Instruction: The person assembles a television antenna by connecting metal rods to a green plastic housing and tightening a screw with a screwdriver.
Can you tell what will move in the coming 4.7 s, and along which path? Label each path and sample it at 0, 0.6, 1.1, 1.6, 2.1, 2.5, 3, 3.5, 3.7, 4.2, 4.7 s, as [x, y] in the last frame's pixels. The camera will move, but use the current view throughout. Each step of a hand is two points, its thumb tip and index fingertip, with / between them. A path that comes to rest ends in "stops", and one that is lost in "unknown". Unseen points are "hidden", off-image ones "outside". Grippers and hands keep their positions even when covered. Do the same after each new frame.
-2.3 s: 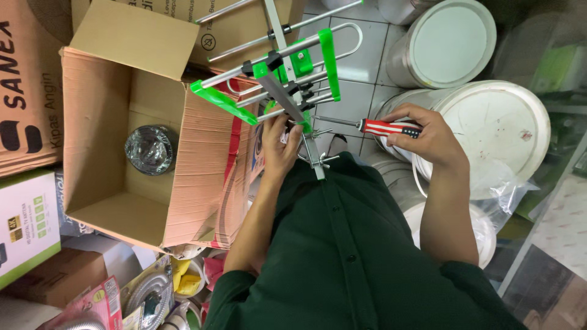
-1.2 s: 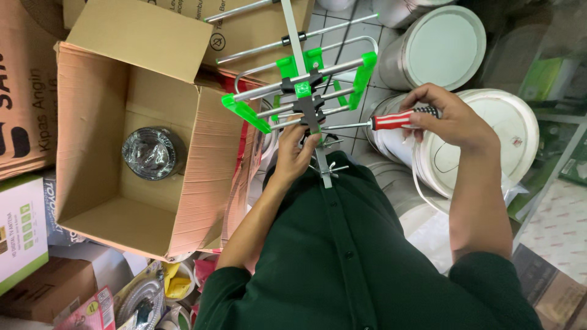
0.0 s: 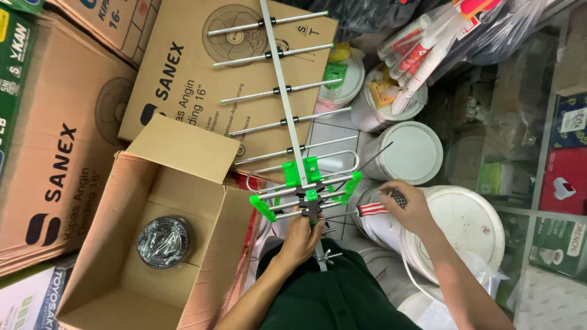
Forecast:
left hand: [322, 222]/[319, 217] [321, 221]/[317, 218] [322, 221]/[319, 216] [321, 222]/[317, 214] [308, 224]/[309, 213] [308, 224]/[305, 222] stops
right hand: [383, 198]/[382, 190] [384, 213]/[381, 204] [381, 203]/[377, 203] [392, 204]/[385, 200] [397, 202]/[389, 200] [395, 201]/[391, 203] [393, 204]/[387, 203] [395, 211]/[395, 200] [395, 203]/[396, 200] [396, 218]/[392, 200] [395, 199]/[391, 196]

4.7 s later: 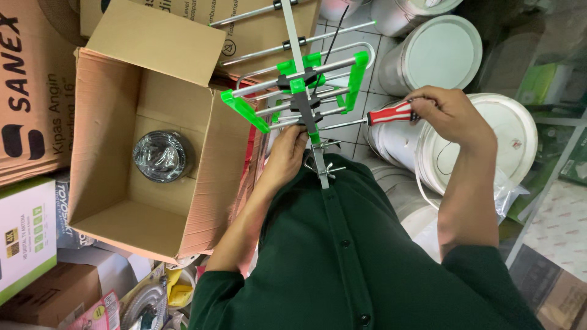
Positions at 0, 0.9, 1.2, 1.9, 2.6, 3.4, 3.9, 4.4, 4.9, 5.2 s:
right hand: [411, 102]/[407, 98] [406, 116]/[407, 95] [410, 103]/[407, 98] [409, 113]/[412, 92] [407, 111]/[410, 91] [400, 119]/[400, 107] stops

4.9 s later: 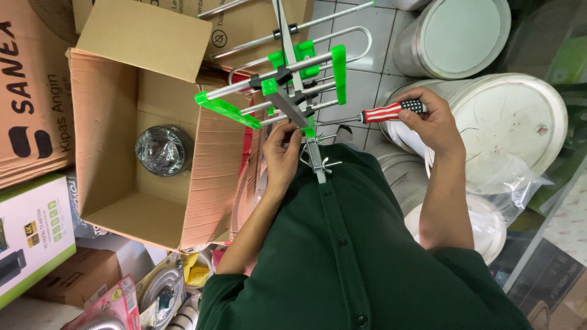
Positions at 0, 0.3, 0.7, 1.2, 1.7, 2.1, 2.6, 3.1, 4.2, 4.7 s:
right hand: [400, 113]/[400, 101] [401, 114]/[401, 102] [401, 114]/[401, 102] [401, 114]/[400, 101] [403, 115]/[403, 98] [406, 110]/[406, 97] [405, 120]/[407, 100] [405, 127]/[409, 101] [403, 124]/[402, 102] [406, 117]/[402, 97]

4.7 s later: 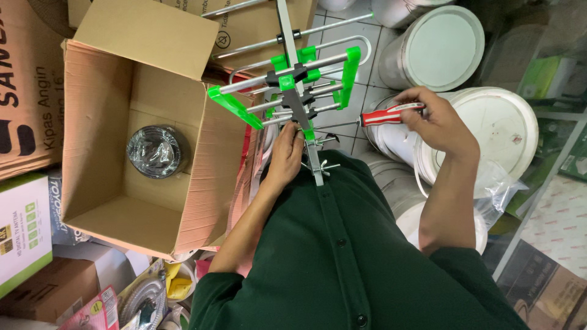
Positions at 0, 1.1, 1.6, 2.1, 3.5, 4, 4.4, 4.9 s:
screwdriver with stars-and-stripes handle: [373, 118] [372, 120] [371, 118] [388, 113] [370, 122] [377, 126] [374, 125] [372, 128]
left hand: [301, 133]/[301, 132] [300, 133]/[303, 133] [298, 132]/[302, 133] [295, 129]/[297, 127] [301, 130]/[301, 124] [307, 129]/[307, 120] [307, 130]/[306, 124] [305, 131]/[304, 128]
right hand: [403, 119]/[399, 100] [399, 115]/[398, 103] [397, 117]/[398, 102] [415, 114]/[417, 102] [393, 119]/[393, 115] [399, 124]/[399, 119] stops

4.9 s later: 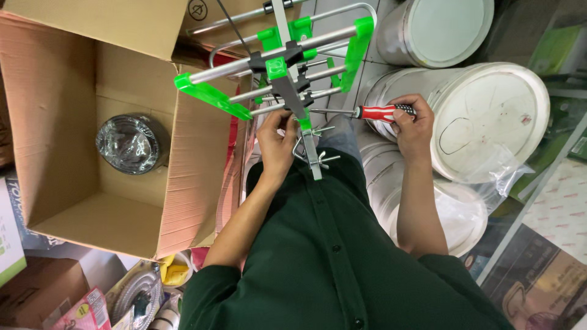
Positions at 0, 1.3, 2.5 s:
right hand: [396, 111]/[396, 105] [398, 97]/[400, 86] [396, 97]/[403, 85]

